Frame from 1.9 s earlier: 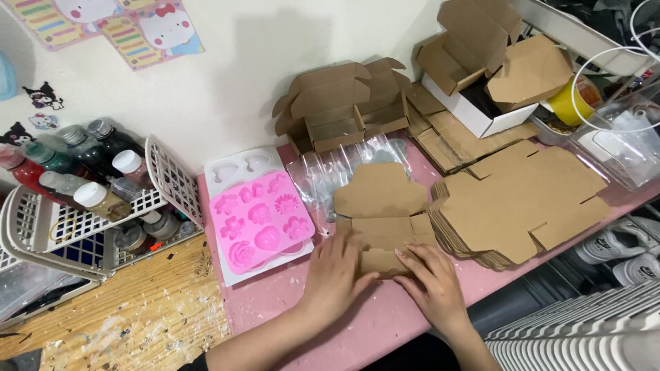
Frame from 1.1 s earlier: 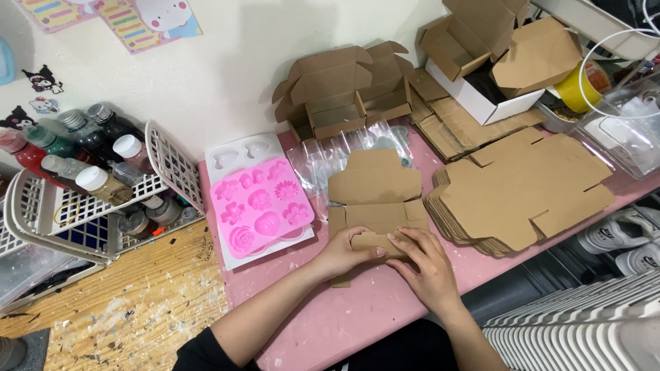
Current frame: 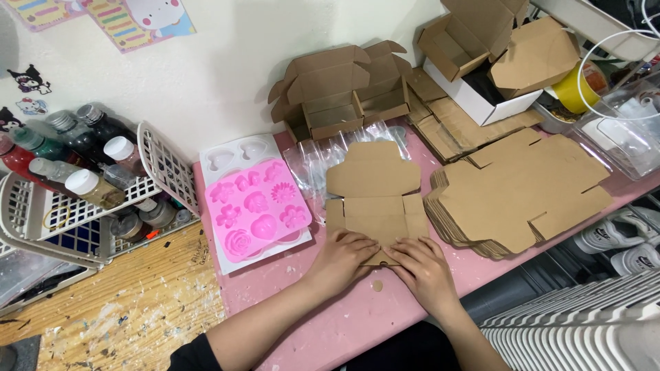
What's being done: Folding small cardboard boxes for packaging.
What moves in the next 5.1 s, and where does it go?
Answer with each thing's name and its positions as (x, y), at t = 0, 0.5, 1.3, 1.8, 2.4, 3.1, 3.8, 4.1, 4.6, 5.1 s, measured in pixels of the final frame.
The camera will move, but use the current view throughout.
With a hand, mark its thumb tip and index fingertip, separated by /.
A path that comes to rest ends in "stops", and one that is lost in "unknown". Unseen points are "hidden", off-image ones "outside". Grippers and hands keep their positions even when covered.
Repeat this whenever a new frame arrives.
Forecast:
small brown cardboard mailer box: (375, 206) (378, 217) (382, 237) (388, 247) (390, 253) (392, 254) (379, 257) (378, 240) (394, 199) (392, 200)
left hand: (371, 270)/(376, 245) (379, 276)/(383, 248) (376, 268)/(363, 215) (389, 281)/(377, 229) (379, 258)/(359, 218) (378, 299)/(358, 219) (352, 234)/(350, 214) (331, 214)/(329, 203) (336, 221)/(335, 201) (365, 246)/(350, 228)
right hand: (392, 267)/(389, 249) (390, 194)/(410, 152) (411, 235)/(406, 206) (427, 229)/(414, 218) (438, 304)/(442, 222) (424, 290)/(420, 259) (408, 286)/(416, 227) (422, 274)/(436, 232) (438, 240)/(441, 219) (438, 237)/(438, 222)

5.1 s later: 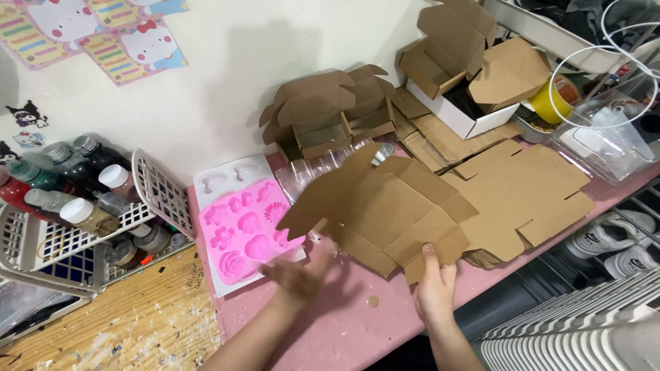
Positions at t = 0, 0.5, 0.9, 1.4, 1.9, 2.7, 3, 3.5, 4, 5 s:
small brown cardboard mailer box: (379, 213) (348, 212) (349, 211) (362, 208) (347, 212) (370, 207) (375, 206) (367, 200) (358, 205) (360, 199)
left hand: (354, 260)/(337, 242) (375, 272)/(379, 238) (369, 268)/(371, 241) (374, 273)/(372, 247) (373, 274)/(369, 247) (380, 276)/(377, 242) (386, 283)/(387, 249) (384, 282)/(375, 239) (380, 294)/(363, 244) (357, 268)/(370, 262)
right hand: (425, 247)/(424, 233) (389, 270)/(385, 260) (379, 297)/(385, 244) (403, 266)/(394, 233) (404, 250)/(402, 248) (421, 269)/(435, 243) (430, 271)/(422, 249) (410, 274)/(405, 246) (398, 293)/(379, 252) (381, 247)/(388, 243)

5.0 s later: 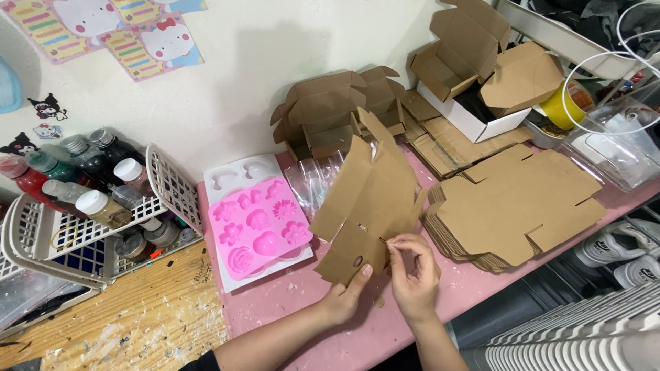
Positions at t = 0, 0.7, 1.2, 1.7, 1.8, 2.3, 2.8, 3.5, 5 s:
small brown cardboard mailer box: (371, 201) (393, 189) (382, 198) (390, 211) (388, 211) (390, 216) (390, 209) (384, 198) (386, 200)
left hand: (366, 269)/(379, 264) (376, 268)/(384, 253) (384, 259)/(388, 239) (361, 237)/(349, 209) (360, 239)/(344, 208) (390, 286)/(344, 216) (381, 270)/(349, 214) (371, 263)/(372, 235) (353, 269)/(360, 231)
right hand: (391, 249)/(398, 245) (384, 303)/(420, 231) (404, 253)/(405, 237) (408, 249)/(405, 238) (406, 249)/(403, 239) (401, 250)/(400, 241) (437, 248)/(422, 229) (437, 248)/(419, 228) (454, 279)/(449, 271)

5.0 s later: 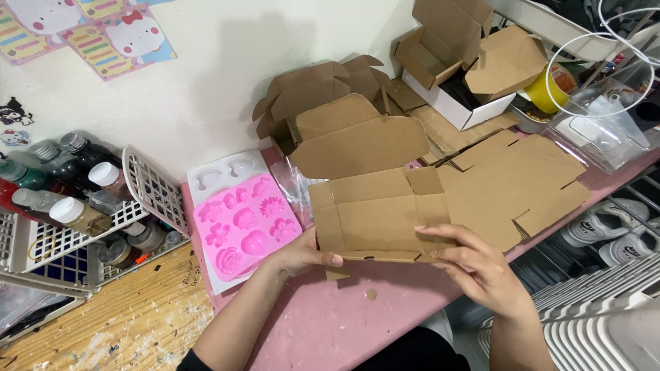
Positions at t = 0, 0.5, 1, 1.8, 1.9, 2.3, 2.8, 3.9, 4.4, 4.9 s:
small brown cardboard mailer box: (371, 191) (367, 187) (371, 177) (368, 199) (368, 197) (362, 197) (355, 197) (376, 208) stops
left hand: (341, 262)/(347, 222) (340, 263)/(342, 221) (343, 227)/(347, 211) (353, 253)/(344, 238) (353, 249)/(337, 247) (355, 242)/(346, 238) (354, 244)/(347, 239) (339, 244)/(334, 242) (346, 252)/(328, 224) (350, 240)/(351, 252)
right hand: (440, 266)/(436, 259) (440, 272)/(426, 253) (422, 241)/(420, 227) (406, 246)/(400, 239) (403, 253)/(398, 244) (394, 258)/(402, 223) (396, 255)/(417, 219) (415, 261)/(426, 260) (402, 263)/(408, 256) (401, 264)/(404, 244)

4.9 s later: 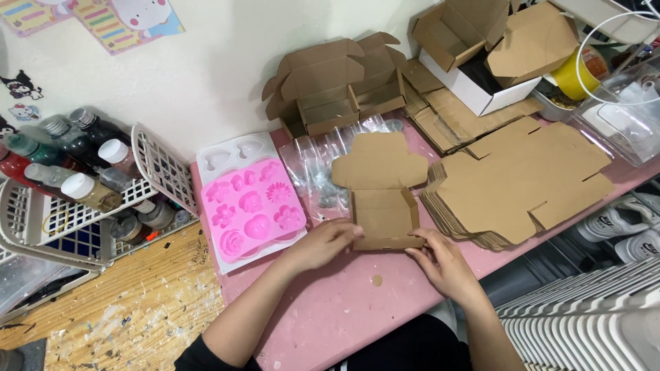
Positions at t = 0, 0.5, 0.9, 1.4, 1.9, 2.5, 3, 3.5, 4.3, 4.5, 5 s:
small brown cardboard mailer box: (381, 195) (377, 194) (377, 191) (377, 192) (376, 192) (376, 195) (372, 204) (372, 207) (375, 206) (378, 203) (379, 192)
left hand: (358, 227)/(359, 238) (366, 236)/(352, 245) (365, 231)/(355, 237) (364, 228)/(355, 226) (368, 250)/(362, 235) (367, 254)/(360, 252) (366, 270)/(354, 275) (369, 268)/(362, 267) (358, 258)/(369, 244) (358, 248)/(372, 232) (359, 245)/(371, 224)
right hand: (409, 252)/(413, 232) (414, 244)/(418, 223) (412, 247)/(430, 229) (408, 247)/(409, 230) (404, 250)/(402, 237) (403, 251)/(403, 244) (407, 264)/(400, 254) (398, 268)/(402, 265) (391, 267)/(392, 253) (392, 262)/(386, 237) (393, 251)/(385, 232)

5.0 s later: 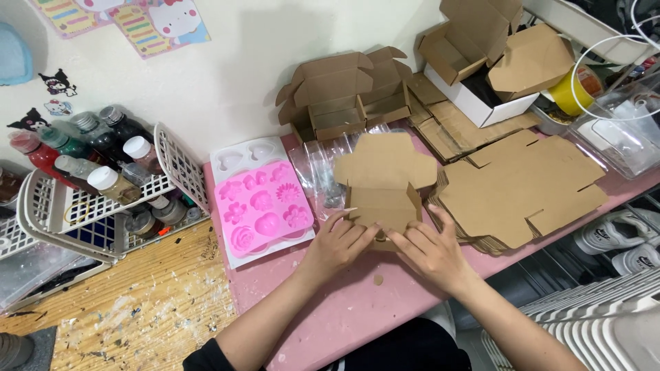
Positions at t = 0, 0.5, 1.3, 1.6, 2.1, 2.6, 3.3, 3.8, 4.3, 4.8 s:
small brown cardboard mailer box: (384, 192) (396, 193) (388, 205) (385, 208) stops
left hand: (363, 243)/(376, 223) (391, 274)/(397, 241) (354, 234)/(352, 199) (354, 232)/(351, 201) (355, 232)/(352, 202) (356, 229)/(352, 202) (356, 227)/(343, 201) (354, 225)/(347, 204) (354, 226)/(350, 204) (353, 226)/(368, 227)
right hand: (396, 249)/(389, 230) (421, 228)/(424, 199) (413, 222)/(402, 223) (410, 225)/(402, 225) (413, 225)/(410, 214) (415, 223)/(401, 217) (416, 225)/(401, 215) (417, 223)/(404, 216) (413, 224)/(398, 214) (415, 219)/(400, 229)

